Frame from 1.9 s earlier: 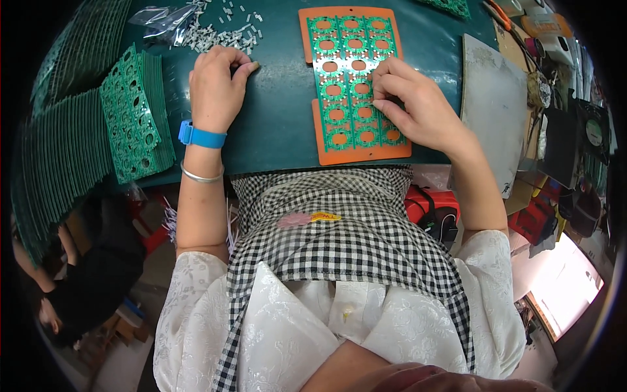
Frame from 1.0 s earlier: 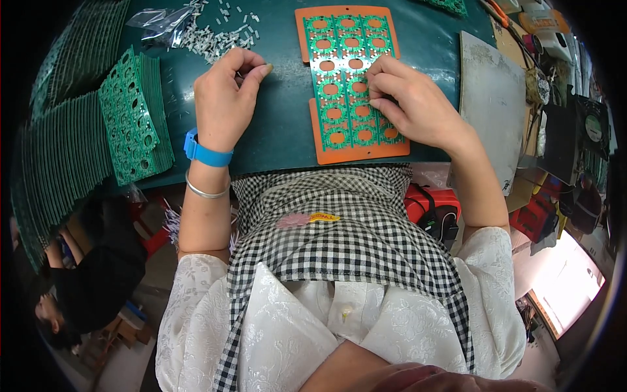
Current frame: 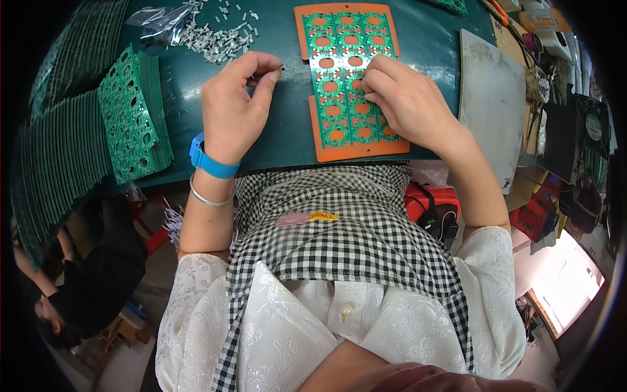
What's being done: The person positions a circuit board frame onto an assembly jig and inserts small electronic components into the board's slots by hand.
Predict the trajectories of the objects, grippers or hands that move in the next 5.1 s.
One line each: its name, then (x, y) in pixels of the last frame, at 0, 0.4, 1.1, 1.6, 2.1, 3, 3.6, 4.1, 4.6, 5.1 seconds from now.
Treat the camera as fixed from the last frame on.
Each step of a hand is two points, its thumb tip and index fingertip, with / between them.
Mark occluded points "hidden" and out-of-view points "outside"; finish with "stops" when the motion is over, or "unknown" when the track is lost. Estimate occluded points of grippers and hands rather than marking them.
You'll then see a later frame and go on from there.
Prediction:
small white electronic component: hidden hidden hidden hidden (260, 39) (332, 72) (345, 55) hidden hidden hidden
left hand: (274, 71)/(276, 63) (287, 79)/(291, 69) (251, 43)/(238, 38) (243, 36)/(238, 32) (256, 44)/(259, 39) (324, 74)/(334, 62) (339, 63)/(347, 60) (304, 26)/(309, 27) (297, 34)/(302, 33) (272, 28)/(276, 28)
right hand: (374, 93)/(375, 87) (372, 98)/(369, 88) (379, 112)/(383, 104) (378, 128)/(382, 126) (378, 120)/(381, 117) (345, 70)/(350, 61) (354, 57)/(360, 48) (388, 22)/(394, 18) (387, 20)/(392, 17) (384, 12)/(388, 9)

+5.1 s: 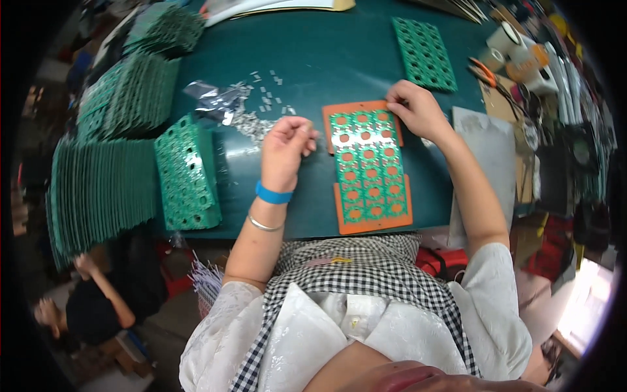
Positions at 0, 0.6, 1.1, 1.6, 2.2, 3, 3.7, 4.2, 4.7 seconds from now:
left hand: (309, 124)/(311, 123) (310, 127)/(314, 126) (317, 130)/(325, 127) (349, 151)/(358, 153) (331, 163)/(332, 140) (341, 168)/(336, 146) (347, 175)/(345, 156) (347, 176)/(341, 152) (347, 171)/(343, 141)
right hand: (393, 104)/(396, 101) (392, 107)/(396, 105) (395, 106)/(398, 101) (368, 158)/(370, 151) (400, 125)/(401, 121) (395, 125)/(400, 121) (395, 124)/(398, 120) (396, 124)/(397, 119) (404, 127)/(402, 118)

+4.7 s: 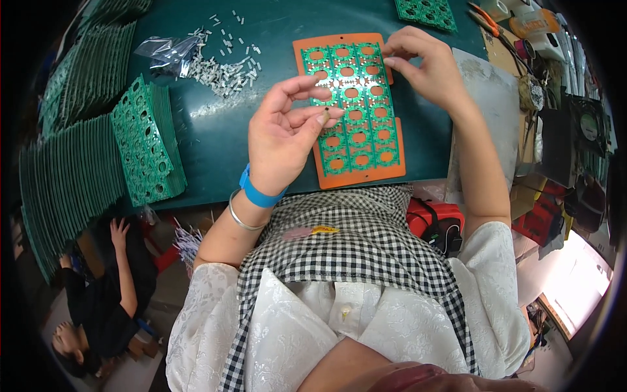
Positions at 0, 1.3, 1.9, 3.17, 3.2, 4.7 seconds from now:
small white electronic component: hidden hidden (272, 81) (372, 99) (375, 93) hidden
left hand: (322, 112)/(316, 77) (270, 83)/(263, 80) (266, 81)/(271, 75) (330, 115)/(332, 109) (324, 112)/(324, 105) (297, 97)/(298, 94)
right hand: (391, 61)/(389, 51) (387, 78)/(391, 73) (388, 77)/(391, 72) (378, 102)/(381, 95) (383, 97)/(386, 91) (385, 100)/(387, 95)

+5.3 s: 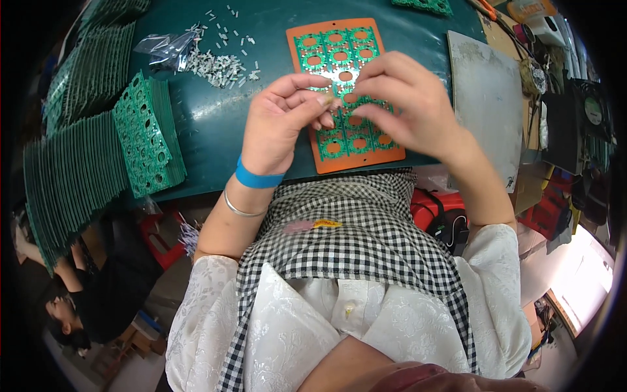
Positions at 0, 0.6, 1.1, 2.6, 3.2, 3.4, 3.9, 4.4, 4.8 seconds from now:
left hand: (325, 97)/(329, 83) (360, 124)/(359, 109) (258, 81)/(250, 69) (285, 88)/(300, 82) (350, 115)/(351, 85) (359, 128)/(363, 100) (339, 104)/(346, 96) (348, 106)/(351, 100) (318, 111)/(326, 101)
right hand: (369, 109)/(369, 95) (369, 116)/(371, 110) (394, 92)/(398, 89) (390, 103)/(393, 96) (369, 122)/(371, 108) (372, 116)/(372, 104) (373, 125)/(373, 108) (386, 113)/(393, 107) (398, 128)/(404, 125)

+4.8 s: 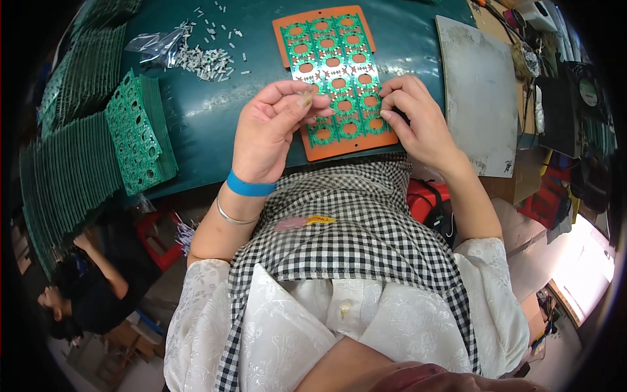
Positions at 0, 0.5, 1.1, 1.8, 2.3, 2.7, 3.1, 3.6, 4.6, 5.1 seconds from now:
green circuit board panel on orange jig: (335, 77) (335, 77) (335, 77) (333, 72) (383, 97) (414, 54) (344, 91) stops
small white electronic component: hidden hidden hidden (281, 101) (281, 101) (292, 95) (306, 87) (324, 78) hidden hidden
left hand: (305, 97)/(313, 88) (315, 105)/(320, 96) (322, 113)/(326, 105) (355, 167)/(359, 164) (343, 156)/(349, 152) (278, 86)/(274, 83) (280, 95)/(272, 91) (316, 84)/(324, 86) (350, 106)/(351, 100) (368, 128)/(361, 123)
right hand: (388, 114)/(394, 109) (385, 113)/(386, 105) (381, 114)/(380, 106) (348, 8)/outside (423, 36)/(423, 49) (491, 82)/(481, 88) (348, 179)/(336, 171) (328, 81)/(319, 61) (373, 42)/(377, 39) (327, 30)/(333, 26)

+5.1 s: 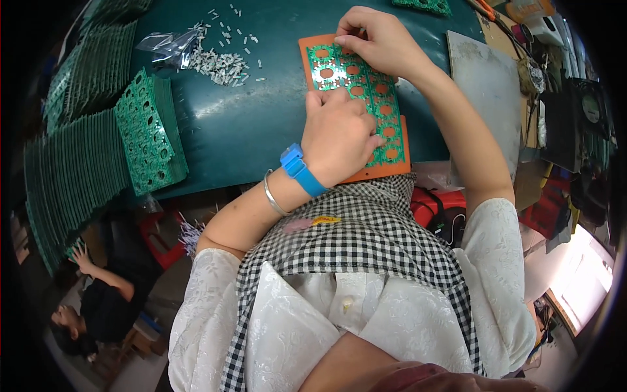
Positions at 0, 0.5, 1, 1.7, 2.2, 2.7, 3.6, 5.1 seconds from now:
left hand: (376, 137)/(370, 133) (380, 135)/(380, 124) (340, 113)/(345, 104) (298, 81)/(304, 73) (303, 82)/(304, 72) (270, 63)/(260, 64) (285, 75)/(287, 71) (270, 78)/(263, 79)

